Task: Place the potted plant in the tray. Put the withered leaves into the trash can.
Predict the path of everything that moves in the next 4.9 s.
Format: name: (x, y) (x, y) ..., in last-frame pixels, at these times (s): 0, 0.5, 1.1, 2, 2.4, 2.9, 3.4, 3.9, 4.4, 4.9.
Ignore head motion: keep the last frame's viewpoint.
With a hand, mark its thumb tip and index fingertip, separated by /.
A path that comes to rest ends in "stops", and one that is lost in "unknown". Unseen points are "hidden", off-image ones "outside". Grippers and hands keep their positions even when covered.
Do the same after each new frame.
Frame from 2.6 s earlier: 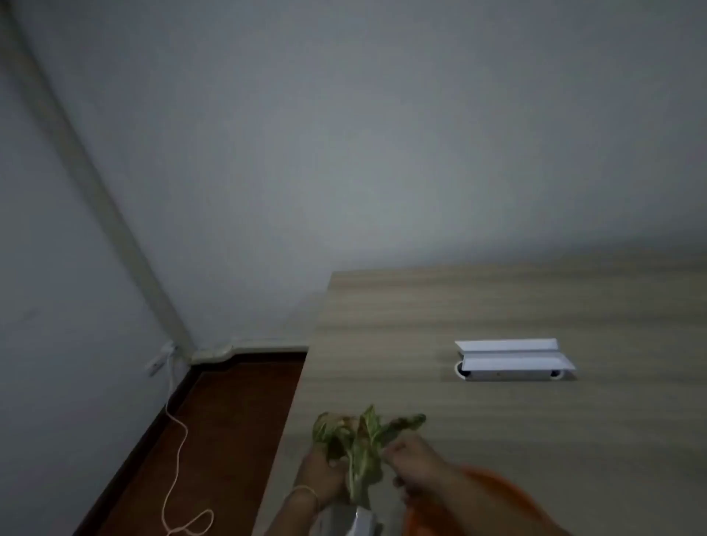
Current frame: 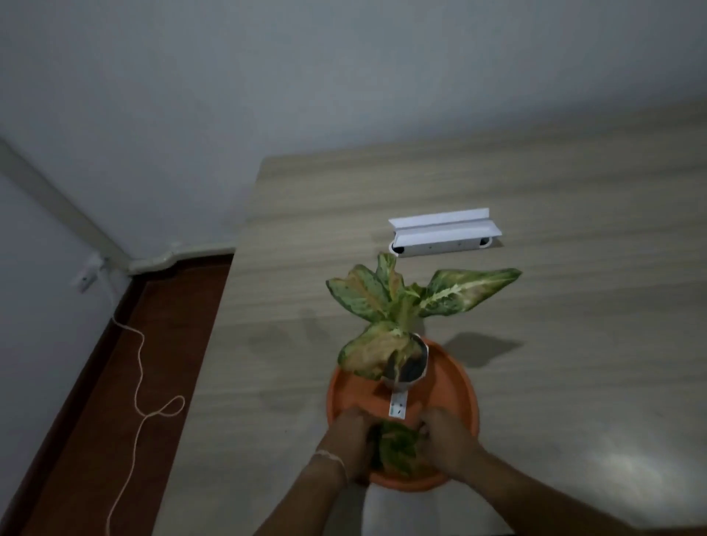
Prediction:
bunch of green leaf scraps: (384, 442) (384, 436) (384, 435) (379, 420) (377, 417) (380, 422) (378, 422) (345, 436) (164, 510) outside
bunch of green leaf scraps: (407, 442) (410, 433) (410, 433) (421, 411) (417, 412) (419, 414) (420, 411) (385, 419) (211, 464) outside
left hand: (380, 425)/(395, 409) (369, 454)/(380, 424) (363, 437)/(375, 433) (378, 429)/(381, 418) (386, 429)/(385, 417) (389, 431)/(388, 423) (386, 432)/(386, 425) (340, 452)/(339, 443) outside outside
right hand: (419, 438)/(407, 437) (406, 444)/(410, 439) (430, 444)/(417, 450) (432, 415)/(431, 410) (430, 414)/(428, 412) (434, 418)/(431, 416) (435, 410)/(433, 411) (390, 421)/(390, 421) (163, 502)/(159, 504) outside

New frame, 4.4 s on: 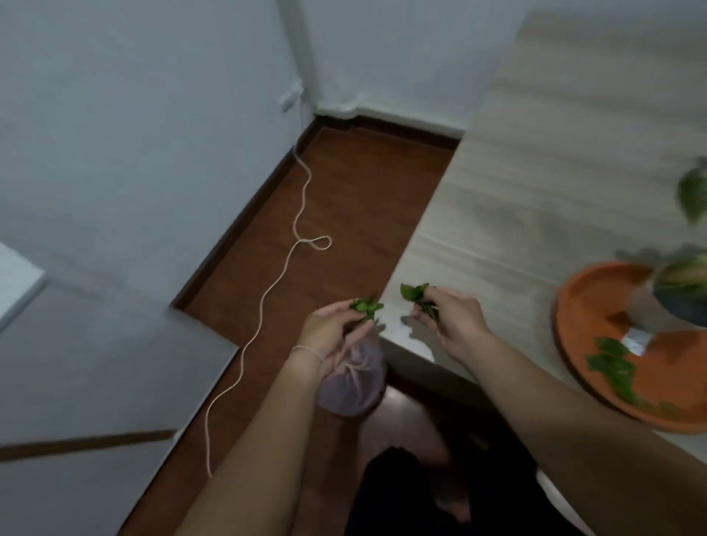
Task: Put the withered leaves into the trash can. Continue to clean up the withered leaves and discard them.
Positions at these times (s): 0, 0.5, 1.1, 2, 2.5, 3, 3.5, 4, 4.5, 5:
bunch of green leaf scraps: (367, 307) (322, 350) (344, 371) stops
bunch of green leaf scraps: (416, 295) (334, 343) (352, 367) (349, 372) stops
small clump of green leaf pieces: (614, 367) hidden hidden hidden hidden (611, 372) (609, 366) (602, 372) (609, 368) (630, 343)
left hand: (365, 316)/(366, 306) (311, 359)/(310, 352) (328, 368)/(329, 366) (282, 313)/(292, 310) (518, 286)/(519, 282) (625, 383)/(637, 356) (618, 367)/(621, 349) (622, 370)/(621, 367) (624, 362)/(627, 367) (637, 340)/(632, 330)
right hand: (421, 300)/(420, 299) (326, 345)/(325, 344) (345, 364)/(347, 366) (312, 284)/(305, 284) (577, 314)/(568, 309) (640, 397)/(645, 378) (669, 385)/(656, 362) (660, 379)/(640, 374) (653, 376)/(654, 376) outside

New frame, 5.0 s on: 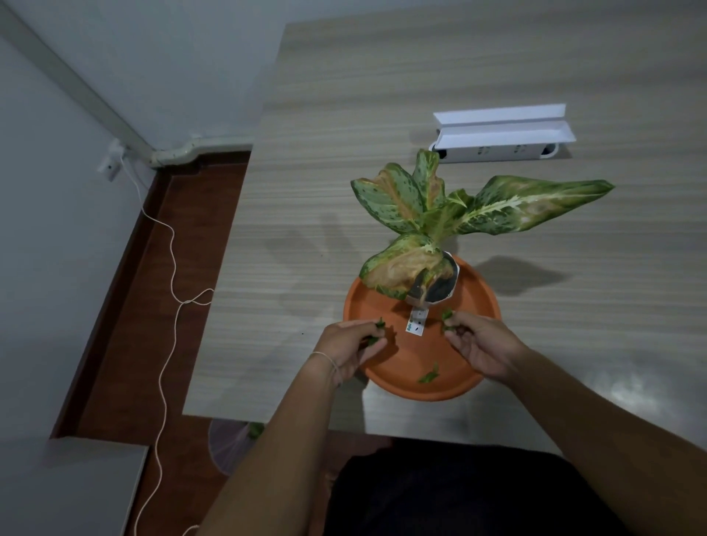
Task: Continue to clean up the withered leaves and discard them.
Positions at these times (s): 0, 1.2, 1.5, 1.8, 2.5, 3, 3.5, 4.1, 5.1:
small clump of green leaf pieces: (414, 325) (219, 426) (259, 424) (264, 424) (260, 422) stops
small green leaf scrap: (429, 377) (429, 377) (429, 377) (429, 377) (429, 377) (429, 377) (429, 377) (429, 377) (426, 361)
right hand: (442, 324)/(444, 320) (160, 442)/(164, 436) (216, 438)/(220, 440) (225, 424)/(224, 427) (218, 435)/(224, 428) (222, 432)/(234, 421) (134, 404)/(136, 400) (346, 334)/(344, 325) (424, 366)/(424, 367)

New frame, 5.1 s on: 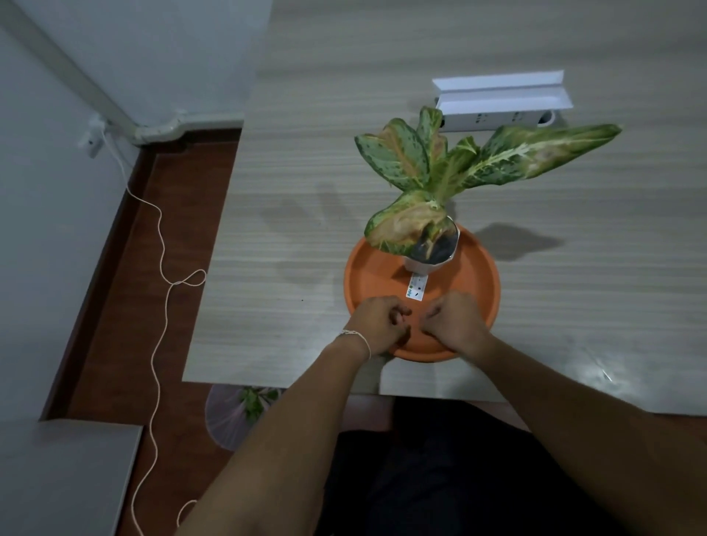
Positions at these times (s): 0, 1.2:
small green leaf scrap: (425, 323) (114, 410)
left hand: (401, 323)/(407, 315) (108, 442)/(114, 438)
right hand: (424, 327)/(424, 329) (135, 404)/(137, 411)

